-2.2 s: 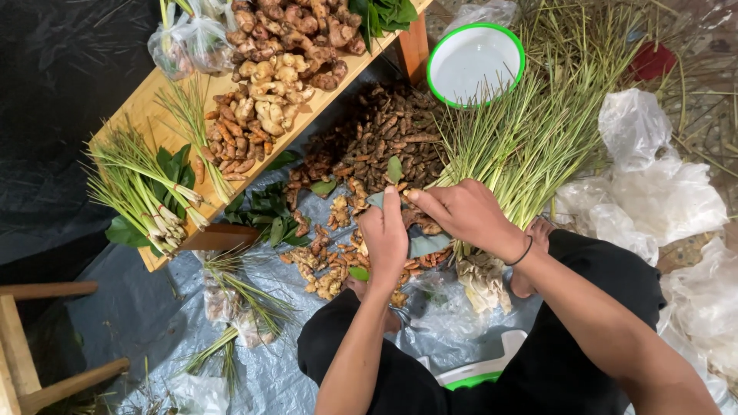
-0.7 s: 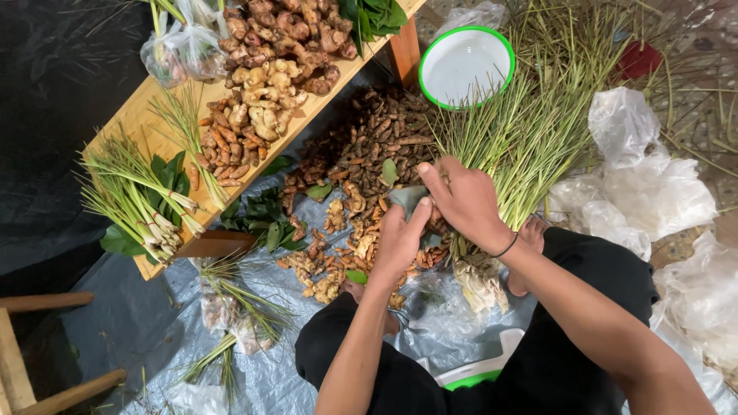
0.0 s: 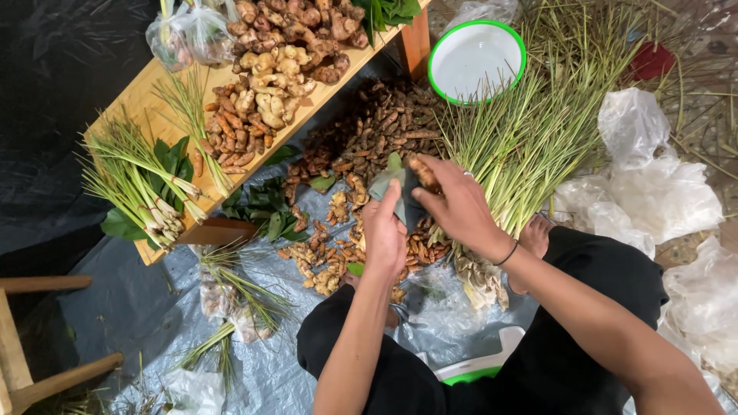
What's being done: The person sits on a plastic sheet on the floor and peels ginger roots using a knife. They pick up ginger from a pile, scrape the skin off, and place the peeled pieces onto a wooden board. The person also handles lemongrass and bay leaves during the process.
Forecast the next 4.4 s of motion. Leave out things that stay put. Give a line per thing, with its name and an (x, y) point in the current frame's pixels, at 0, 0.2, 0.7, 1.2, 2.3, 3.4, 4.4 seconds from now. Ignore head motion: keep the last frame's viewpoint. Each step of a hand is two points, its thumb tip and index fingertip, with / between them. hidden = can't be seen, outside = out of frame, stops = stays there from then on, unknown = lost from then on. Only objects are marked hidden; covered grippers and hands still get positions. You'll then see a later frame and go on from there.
grey-green striped cloth: (390, 188) (400, 200) (388, 185) (392, 165) (410, 169) (422, 219) (356, 177)
reddish-brown ginger root: (423, 173) (419, 172) (411, 198) (406, 193) (430, 202) (416, 181) (356, 149)
left hand: (393, 189)/(408, 192) (389, 183)/(406, 183) (379, 179)/(393, 180) (395, 179)/(400, 179) (404, 185)/(410, 178) (407, 176)/(416, 175) (328, 155)/(342, 140)
right hand: (415, 191)/(418, 159) (413, 188)/(416, 155) (422, 178)/(408, 185) (417, 185)/(416, 186) (420, 188)/(423, 205) (415, 197)/(412, 177) (405, 145)/(394, 141)

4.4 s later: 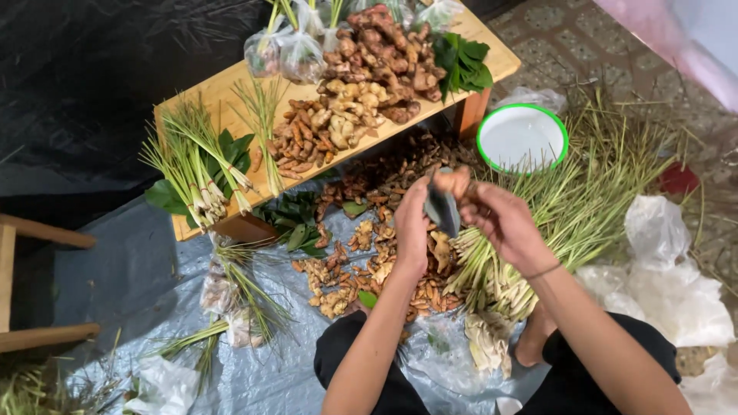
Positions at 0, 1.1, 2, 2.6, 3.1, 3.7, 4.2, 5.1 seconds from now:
grey-green striped cloth: (442, 207) (346, 113) (421, 183) (512, 261) (509, 236) (493, 273) (505, 249) (501, 273)
reddish-brown ginger root: (453, 183) (358, 21) (370, 25) hidden hidden hidden hidden hidden
left hand: (428, 183)/(433, 173) (332, 107)/(330, 101) (432, 143)/(427, 124) (484, 220)/(486, 215) (486, 270)/(525, 222) (499, 263)/(497, 256) (492, 258)/(500, 252) (507, 285)/(525, 275)
right hand: (483, 192)/(470, 186) (357, 31)/(364, 35) (421, 144)/(415, 135) (505, 232)/(504, 221) (544, 221)/(523, 218) (521, 242)/(513, 252) (542, 267)/(524, 257) (509, 263)/(502, 245)

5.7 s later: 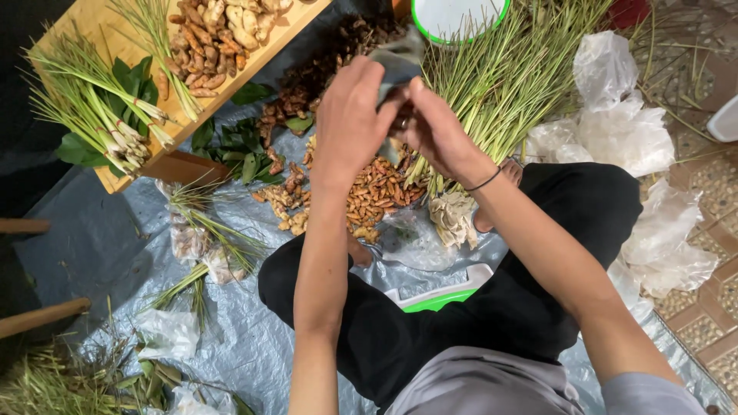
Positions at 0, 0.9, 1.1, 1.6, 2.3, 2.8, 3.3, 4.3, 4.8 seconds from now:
grey-green striped cloth: (398, 71) (423, 28) (444, 31) (461, 53) (452, 49) (465, 55) (456, 49) (473, 65) (470, 68)
pale yellow ginger root: hidden hidden (337, 127) (337, 127) (337, 127) (339, 122) (346, 119) (369, 125) (355, 166)
left hand: (399, 94)/(387, 73) (388, 98)/(379, 70) (349, 138)/(354, 138) (343, 153)/(331, 147) (367, 119)/(367, 119) (352, 131)/(333, 127) (358, 119)/(337, 125) (362, 114)/(372, 123) (366, 156)/(370, 166)
right hand: (410, 87)/(400, 115) (436, 9)/(436, 23) (456, 12)/(454, 23) (483, 25)/(481, 42) (468, 23)/(463, 41) (482, 32)/(473, 55) (474, 25)/(467, 40) (480, 33)/(471, 57) (482, 39)/(477, 58)

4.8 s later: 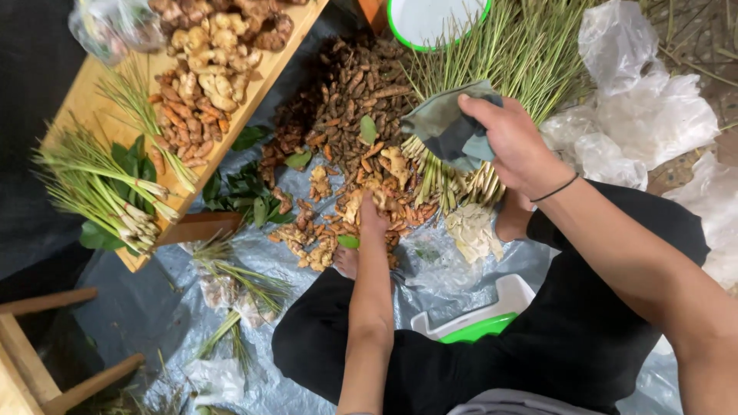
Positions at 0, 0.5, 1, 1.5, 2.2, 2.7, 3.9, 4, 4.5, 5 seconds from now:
grey-green striped cloth: (452, 124) (422, 133) (418, 143) (435, 139) (459, 127) (445, 153) (444, 157) (438, 142) (436, 141) (451, 169)
pale yellow ginger root: (361, 202) (360, 148) (367, 146) (390, 140) (404, 159) (406, 168) (421, 152) (418, 151) (418, 151) (422, 157)
left hand: (371, 190)/(377, 198) (361, 149)/(360, 152) (369, 151)/(371, 142) (382, 153)/(366, 138) (383, 161)/(391, 134) (381, 167)/(398, 137) (432, 167)/(404, 122) (430, 167)/(402, 122) (431, 169)/(401, 124) (429, 172)/(411, 127)
right hand: (459, 94)/(458, 111) (418, 111)/(423, 127) (409, 138)/(422, 167) (420, 144)/(461, 173) (448, 121)/(451, 131) (435, 146)/(429, 136) (434, 135)/(426, 133) (432, 143)/(421, 138) (436, 142)/(423, 137) (439, 147)/(426, 142)

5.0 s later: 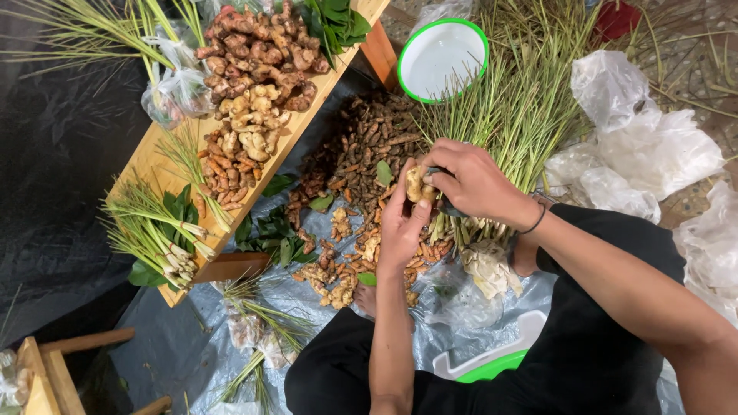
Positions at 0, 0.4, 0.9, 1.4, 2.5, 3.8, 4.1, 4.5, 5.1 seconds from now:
grey-green striped cloth: (444, 194) (449, 203) (451, 175) (443, 180) (450, 211) (449, 191) (448, 197) (451, 200) (443, 221)
pale yellow ginger root: (419, 184) (416, 187) (409, 184) (411, 179) (412, 177) (392, 188) (388, 195) (393, 196) (396, 197)
left hand: (424, 196)/(408, 161) (421, 199)/(409, 163) (411, 199)/(400, 165) (419, 197)/(397, 161) (420, 198)/(397, 164) (397, 203)/(383, 161) (381, 197)/(394, 169) (383, 192)/(398, 171) (382, 188)/(400, 178)
right hand: (432, 175)/(421, 172) (430, 183)/(416, 189) (438, 161)/(434, 163) (423, 179)/(414, 166) (422, 185)/(415, 182) (436, 172)/(426, 168) (439, 176)/(423, 175) (433, 175)/(421, 170) (420, 196)/(401, 184)

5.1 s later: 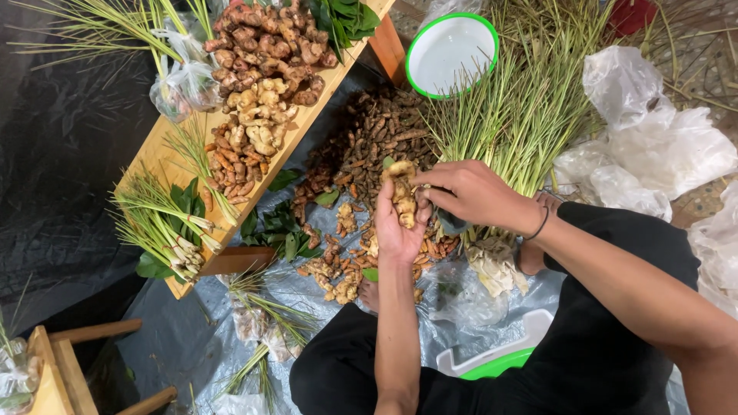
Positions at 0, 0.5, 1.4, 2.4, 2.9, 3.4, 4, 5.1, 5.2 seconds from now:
grey-green striped cloth: (450, 217) (443, 217) (426, 194) (430, 189) (429, 189) (438, 217) (434, 186) stops
left hand: (389, 183)/(407, 172) (375, 177)/(406, 163) (387, 180)/(396, 174) (383, 184)/(394, 168) (385, 185)/(396, 167) (381, 185)/(396, 165) (397, 184)/(407, 162) (386, 182)/(398, 160) (392, 183)/(403, 161)
right hand: (427, 190)/(408, 178) (420, 193)/(409, 177) (413, 198)/(412, 177) (410, 188)/(414, 175) (409, 191)/(408, 175) (407, 183)/(406, 171) (408, 191)/(404, 180) stops

